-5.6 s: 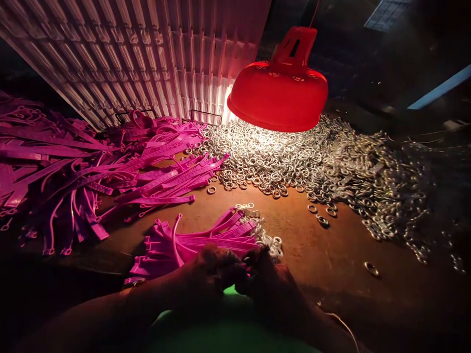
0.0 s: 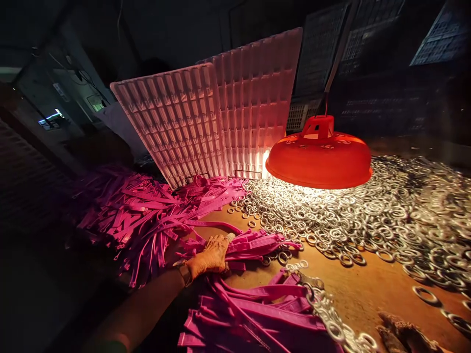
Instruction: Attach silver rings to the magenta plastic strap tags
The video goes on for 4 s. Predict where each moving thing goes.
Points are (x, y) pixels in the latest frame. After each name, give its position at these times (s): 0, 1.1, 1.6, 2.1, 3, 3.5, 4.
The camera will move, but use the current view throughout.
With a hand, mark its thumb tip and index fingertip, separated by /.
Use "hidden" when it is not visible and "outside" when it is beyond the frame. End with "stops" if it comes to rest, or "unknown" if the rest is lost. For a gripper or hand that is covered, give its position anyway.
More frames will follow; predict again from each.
bunch of magenta strap tags: (243, 247) (232, 232) (224, 233) (216, 234) (226, 246) (231, 246) (231, 244)
magenta strap tag: hidden hidden hidden hidden (259, 220) (267, 207) hidden
left hand: (227, 268)/(233, 240) (223, 244)/(226, 228) unknown

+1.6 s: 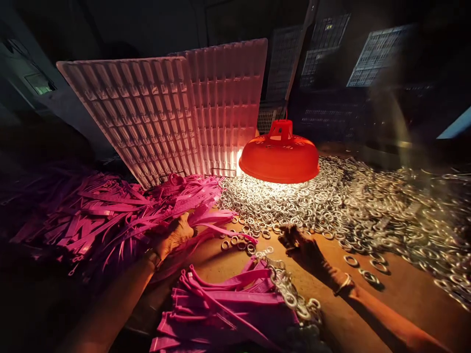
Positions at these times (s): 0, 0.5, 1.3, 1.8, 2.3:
bunch of magenta strap tags: (201, 230) (193, 232) (202, 242) (208, 241) (207, 240)
magenta strap tag: hidden hidden (234, 215) (240, 202) hidden

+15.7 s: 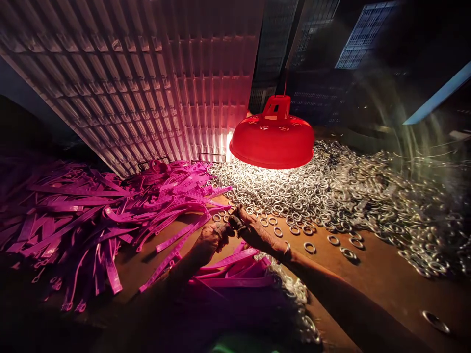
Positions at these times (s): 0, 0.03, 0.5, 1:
small handful of silver rings: (231, 223) (231, 224) (248, 305) (252, 309)
left hand: (233, 222)/(230, 235) (234, 224)/(229, 236) (258, 314)/(253, 338) (259, 319)/(248, 346)
right hand: (233, 220)/(234, 224) (232, 224)/(233, 227) (254, 338)/(256, 325) (253, 349)/(250, 333)

